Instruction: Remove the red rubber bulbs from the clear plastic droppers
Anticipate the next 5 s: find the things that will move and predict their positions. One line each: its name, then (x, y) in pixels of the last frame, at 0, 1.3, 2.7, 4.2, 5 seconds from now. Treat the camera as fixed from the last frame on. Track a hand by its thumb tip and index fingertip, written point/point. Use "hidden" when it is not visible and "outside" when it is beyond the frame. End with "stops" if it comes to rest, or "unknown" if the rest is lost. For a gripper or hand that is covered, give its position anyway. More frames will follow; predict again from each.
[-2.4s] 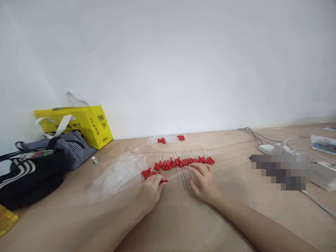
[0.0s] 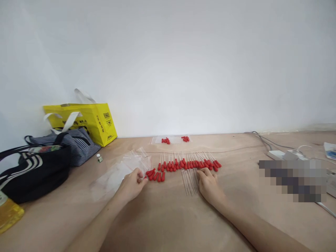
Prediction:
red rubber bulb: (159, 167) hidden (176, 189) (145, 175) (145, 173)
clear dropper tube: (161, 157) (159, 153) (183, 188) (193, 181) (198, 181)
left hand: (146, 179)/(142, 179) (156, 157)/(154, 160) (174, 188)/(177, 189) (146, 174)/(142, 178) (148, 169)/(146, 172)
right hand: (204, 178)/(196, 175) (207, 172)/(201, 173) (185, 189)/(181, 190) (198, 179)/(190, 174) (202, 172)/(198, 172)

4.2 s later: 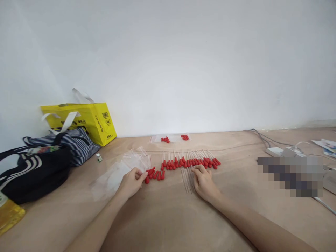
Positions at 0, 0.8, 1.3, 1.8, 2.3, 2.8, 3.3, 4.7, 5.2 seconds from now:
red rubber bulb: (162, 167) (162, 167) (164, 163) (168, 184) (178, 188) (179, 193) (171, 190) (138, 172) hidden
clear dropper tube: (163, 157) (163, 157) (165, 155) (179, 173) (185, 186) (186, 192) (195, 185) (201, 179) (200, 180)
left hand: (146, 173)/(142, 177) (148, 168)/(147, 171) (164, 163)/(159, 168) (166, 186)/(167, 186) (178, 190)/(180, 186) (177, 193)/(176, 196) (169, 189)/(171, 191) (138, 168)/(138, 170) (146, 177)/(144, 180)
right hand: (198, 177)/(190, 172) (202, 170)/(198, 170) (206, 168)/(202, 169) (194, 179)/(189, 171) (185, 187)/(180, 186) (187, 191)/(186, 194) (198, 185)/(193, 187) (201, 165)/(199, 167) (204, 171)/(206, 175)

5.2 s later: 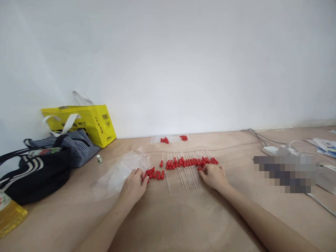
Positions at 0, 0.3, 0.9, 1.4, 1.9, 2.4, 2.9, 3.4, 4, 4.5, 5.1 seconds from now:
red rubber bulb: hidden hidden (203, 162) (200, 160) (178, 182) (174, 186) (175, 190) (164, 181) (176, 177) (182, 179) (208, 169)
clear dropper tube: hidden hidden (204, 155) (204, 156) (176, 167) (180, 185) (182, 189) (199, 176) hidden hidden (197, 178)
clear dropper tube: (169, 185) (169, 185) (169, 185) (169, 185) (169, 185) (169, 185) (169, 185) (169, 185) (178, 181) (179, 181) (181, 181)
left hand: (146, 177)/(144, 180) (150, 175)/(151, 170) (151, 174)/(150, 177) (160, 177)/(162, 178) (176, 174)/(178, 179) (174, 185)/(173, 187) (175, 189)/(174, 191) (166, 183)/(166, 185) (173, 182)/(176, 183) (178, 184)/(181, 185) (175, 182)/(181, 182)
right hand: (202, 170)/(204, 174) (203, 164)/(205, 170) (204, 158)/(206, 161) (200, 159)/(201, 166) (182, 178)/(182, 185) (182, 185)/(178, 182) (186, 188)/(184, 191) (201, 173)/(194, 169) (191, 176)/(186, 178) (181, 181)/(179, 179) (209, 169)/(209, 173)

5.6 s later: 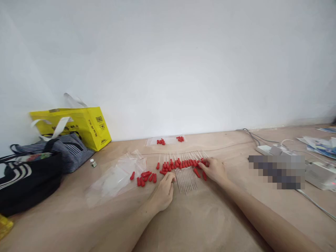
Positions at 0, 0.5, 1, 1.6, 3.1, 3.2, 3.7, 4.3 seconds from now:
red rubber bulb: hidden (169, 179) (167, 181) (172, 189) hidden hidden hidden hidden
clear dropper tube: hidden hidden (179, 174) (180, 188) (186, 181) (186, 181) hidden hidden
red rubber bulb: (158, 166) (158, 166) (158, 166) (158, 166) (158, 166) (158, 166) (155, 161) (174, 191)
clear dropper tube: (159, 158) (159, 158) (159, 158) (159, 158) (159, 158) (159, 159) (157, 154) (181, 187)
left hand: (170, 185)/(175, 185) (175, 180)/(177, 181) (171, 181)/(172, 183) (171, 189)/(173, 190) (156, 167)/(153, 170) (158, 164)/(154, 169) (157, 161)/(154, 169) (171, 190)/(173, 191)
right hand: (201, 163)/(203, 164) (196, 166)/(196, 169) (186, 180)/(183, 176) (182, 187)/(182, 191) (191, 179)/(186, 182) (191, 179)/(187, 183) (189, 176)/(186, 176) (181, 187)/(178, 188)

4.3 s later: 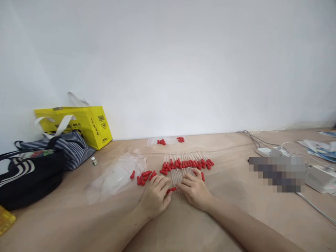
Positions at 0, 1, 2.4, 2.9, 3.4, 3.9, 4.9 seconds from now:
red rubber bulb: (173, 190) (165, 185) hidden hidden hidden hidden hidden
clear dropper tube: (180, 187) (187, 179) (184, 180) hidden hidden hidden hidden
red rubber bulb: hidden hidden (163, 162) (171, 187) (172, 189) (169, 188) (144, 172)
clear dropper tube: hidden hidden (166, 156) (178, 185) (178, 189) (179, 187) (186, 182)
left hand: (170, 189)/(172, 191) (161, 186)/(165, 185) (162, 164)/(161, 171) (166, 188)/(167, 190) (170, 187)/(172, 190) (165, 186)/(168, 191) (148, 169)/(146, 168)
right hand: (180, 187)/(177, 188) (190, 179)/(185, 179) (183, 177)/(182, 177) (178, 186)/(174, 181) (180, 186)/(178, 190) (183, 185)/(182, 189) (188, 178)/(185, 181)

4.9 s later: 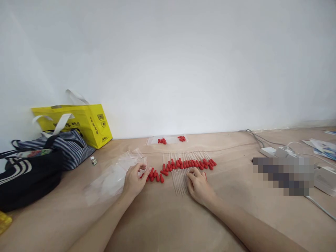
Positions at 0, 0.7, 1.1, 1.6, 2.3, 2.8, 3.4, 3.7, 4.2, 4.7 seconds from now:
red rubber bulb: (164, 167) (165, 175) (166, 181) (174, 188) (174, 194) (160, 184) (140, 168) (141, 171) stops
clear dropper tube: (163, 158) (164, 154) (178, 175) (181, 188) (181, 194) (187, 184) (192, 177) (189, 180) (192, 182) (192, 182)
left hand: (149, 169)/(147, 168) (165, 157)/(162, 160) (167, 181)/(168, 182) (174, 188)/(176, 186) (170, 191)/(172, 196) (160, 184)/(164, 187) (142, 170)/(139, 170) (140, 166)/(140, 171) (165, 164)/(163, 167) (170, 160)/(167, 167)
right hand: (190, 178)/(187, 182) (194, 173)/(190, 174) (186, 181)/(182, 170) (180, 188)/(176, 187) (183, 190)/(184, 196) (189, 184)/(187, 186) (198, 179)/(188, 176) (193, 179)/(188, 182) (194, 175)/(191, 176) (197, 171)/(195, 172)

